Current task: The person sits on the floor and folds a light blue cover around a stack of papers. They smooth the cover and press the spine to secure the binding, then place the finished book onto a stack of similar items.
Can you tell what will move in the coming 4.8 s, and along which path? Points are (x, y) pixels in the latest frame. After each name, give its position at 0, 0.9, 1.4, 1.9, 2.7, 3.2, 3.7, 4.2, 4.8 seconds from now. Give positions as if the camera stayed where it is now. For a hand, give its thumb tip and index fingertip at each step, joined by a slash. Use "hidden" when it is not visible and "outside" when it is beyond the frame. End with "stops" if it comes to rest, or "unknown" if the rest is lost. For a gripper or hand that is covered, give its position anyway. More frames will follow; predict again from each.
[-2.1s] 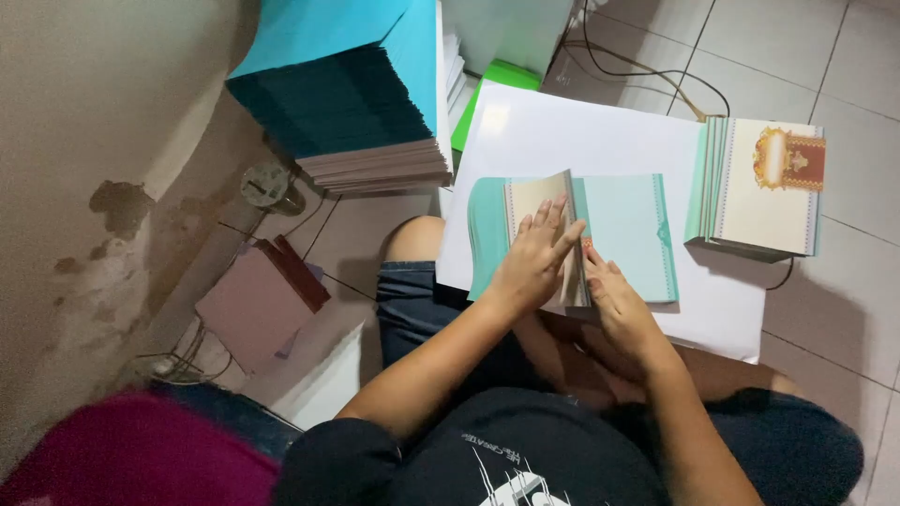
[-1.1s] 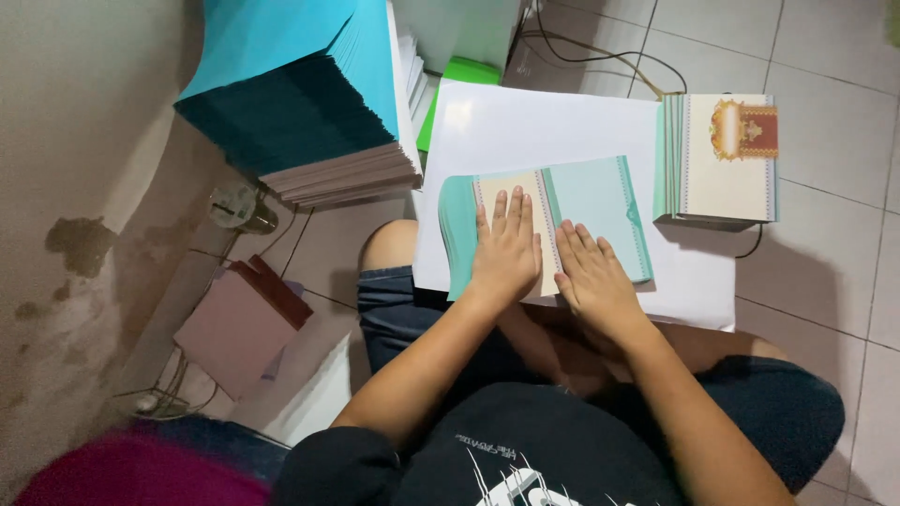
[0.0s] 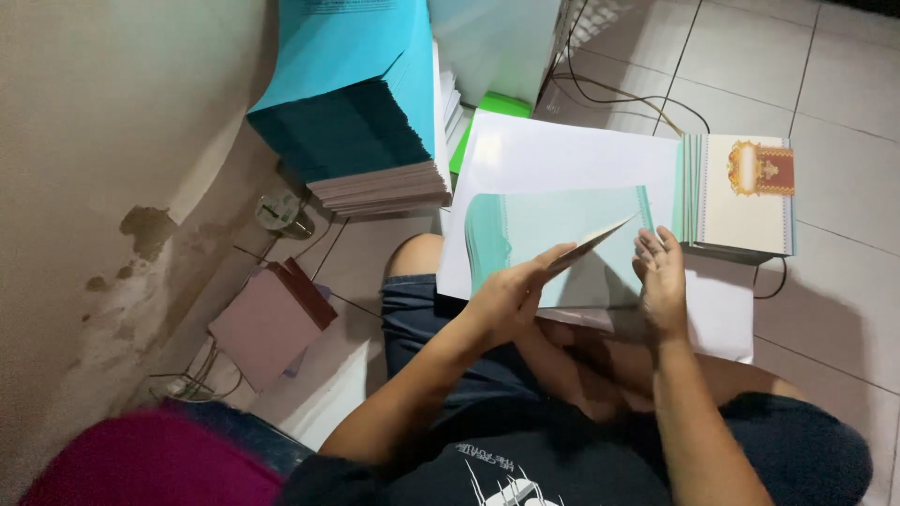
cream and teal folding card: (588, 246) (754, 176) (735, 190) stops
cream and teal folding card: (562, 232) (562, 232) (562, 232) (562, 232) (562, 232) (552, 242) (534, 248) stops
left hand: (544, 272)/(566, 262) (582, 265)/(593, 234) (591, 265)/(590, 232) (689, 167)/(658, 164) (586, 268)/(588, 230) (571, 277)/(573, 238) (547, 226)/(522, 173) (555, 238)/(555, 203) (547, 235)/(545, 200)
right hand: (636, 260)/(661, 228) (793, 227)/(793, 226) (809, 243)/(828, 230) (819, 178)/(801, 185) (675, 268)/(685, 253) (645, 283)/(600, 254) (581, 292)/(568, 259) (579, 224)/(556, 194) (583, 261)/(566, 228)

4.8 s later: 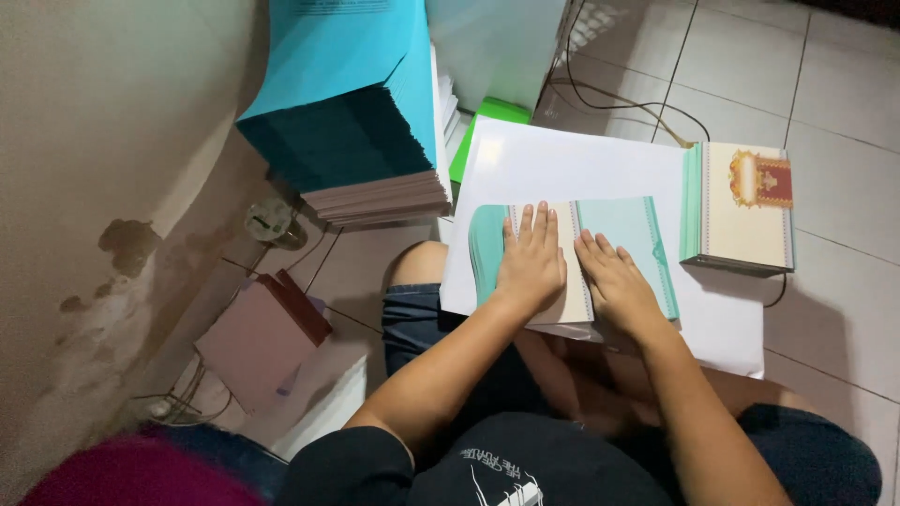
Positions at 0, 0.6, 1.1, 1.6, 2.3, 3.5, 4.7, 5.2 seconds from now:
cream and teal folding card: (546, 263) (550, 265) (566, 253) (544, 260) (543, 259) (561, 259) (543, 263) (544, 262)
left hand: (556, 251)/(553, 214) (564, 295)/(599, 266) (531, 216)/(519, 200) (576, 263)/(568, 229) (561, 259)/(561, 223) (557, 271)/(584, 259) (564, 261)/(562, 224) (564, 261)/(560, 224)
right hand: (591, 276)/(574, 242) (612, 283)/(625, 241) (641, 279)/(654, 245) (587, 288)/(575, 255) (593, 292)/(573, 253) (612, 275)/(612, 251) (578, 304)/(580, 262) (565, 244)/(571, 208)

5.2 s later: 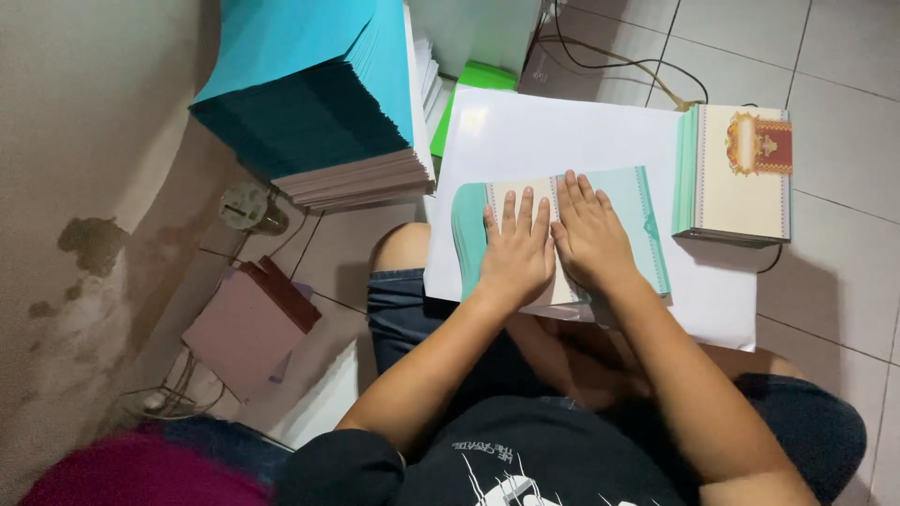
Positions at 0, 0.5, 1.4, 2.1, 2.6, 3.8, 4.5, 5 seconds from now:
cream and teal folding card: (532, 242) (536, 241) (617, 221) (744, 173) stops
cream and teal folding card: (630, 218) (630, 218) (630, 218) (630, 218) (630, 218) (537, 244) stops
left hand: (552, 242)/(546, 203) (554, 339)/(566, 263) (562, 248)/(552, 207) (594, 280)/(583, 226) (589, 286)/(584, 239) (561, 247)/(552, 209) (547, 244)/(545, 207) (549, 244)/(541, 207)
right hand: (553, 223)/(559, 184) (607, 238)/(590, 216) (676, 243)/(669, 240) (802, 213)/(823, 200) (656, 276)/(670, 254) (585, 293)/(574, 261) (559, 248)/(560, 208) (554, 214)/(555, 179)

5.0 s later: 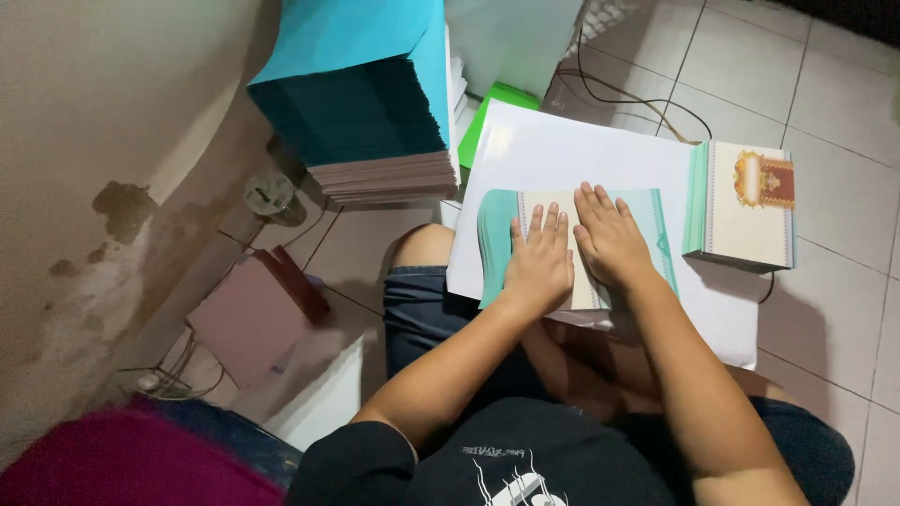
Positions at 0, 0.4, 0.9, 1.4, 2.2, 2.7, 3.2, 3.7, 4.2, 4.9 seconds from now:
cream and teal folding card: (551, 250) (557, 249) (539, 267) (566, 243) (548, 254) (550, 256) (548, 253) (546, 256) (567, 256) (552, 257)
left hand: (570, 252)/(564, 216) (588, 275)/(595, 239) (567, 254)/(583, 226) (551, 246)/(528, 195) (570, 249)/(565, 215) (564, 249)/(561, 213) (561, 253)/(555, 214) (545, 251)/(557, 231) (561, 257)/(582, 247) (563, 249)/(562, 213)
right hand: (574, 226)/(576, 194) (627, 253)/(663, 217) (690, 259)/(666, 227) (607, 275)/(615, 239) (594, 254)/(564, 222) (608, 302)/(585, 263) (581, 231)/(557, 197) (576, 293)/(590, 253) (616, 273)/(613, 248) (568, 231)/(561, 198)

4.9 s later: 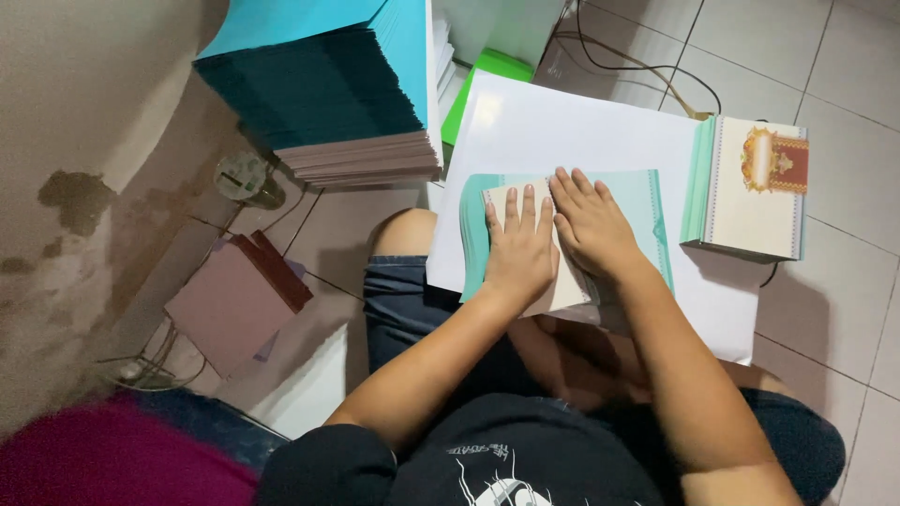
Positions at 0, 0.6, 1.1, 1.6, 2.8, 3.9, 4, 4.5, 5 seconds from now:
cream and teal folding card: (537, 247) (530, 243) (624, 269) (757, 184) stops
cream and teal folding card: (633, 218) (633, 218) (633, 218) (633, 218) (582, 248) (544, 243) stops
left hand: (548, 240)/(548, 201) (553, 337)/(567, 265) (615, 277)/(643, 266) (597, 271)/(604, 229) (581, 257)/(583, 255) (567, 242)/(564, 200) (566, 241)/(562, 199) (564, 236)/(559, 195) (557, 233)/(556, 197)
right hand: (556, 218)/(550, 181) (579, 264)/(583, 225) (653, 275)/(644, 267) (788, 213)/(803, 207) (622, 288)/(590, 252) (572, 246)/(574, 208) (566, 221)/(569, 183) (573, 274)/(577, 232) (570, 255)/(575, 212)

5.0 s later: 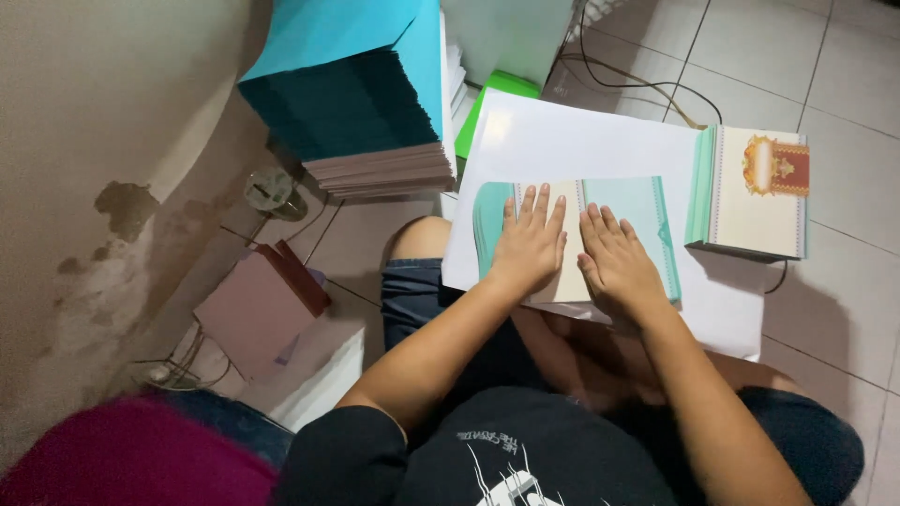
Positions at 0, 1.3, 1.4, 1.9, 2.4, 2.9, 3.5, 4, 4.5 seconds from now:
cream and teal folding card: (551, 242) (562, 245) (558, 242) (560, 242) (554, 241) (572, 238) (553, 240) stops
left hand: (564, 234)/(563, 201) (589, 241)/(578, 199) (599, 256)/(585, 213) (575, 245)/(574, 208) (562, 245)/(564, 206) (567, 249)/(601, 225) (570, 249)/(575, 212) (566, 239)/(565, 203) (570, 237)/(565, 201)
right hand: (577, 255)/(581, 215) (601, 256)/(591, 253) (598, 260)/(588, 235) (596, 220)/(575, 184) (601, 297)/(597, 262) (616, 258)/(618, 228) (588, 285)/(599, 243) (576, 241)/(579, 202) (572, 226)/(574, 188)

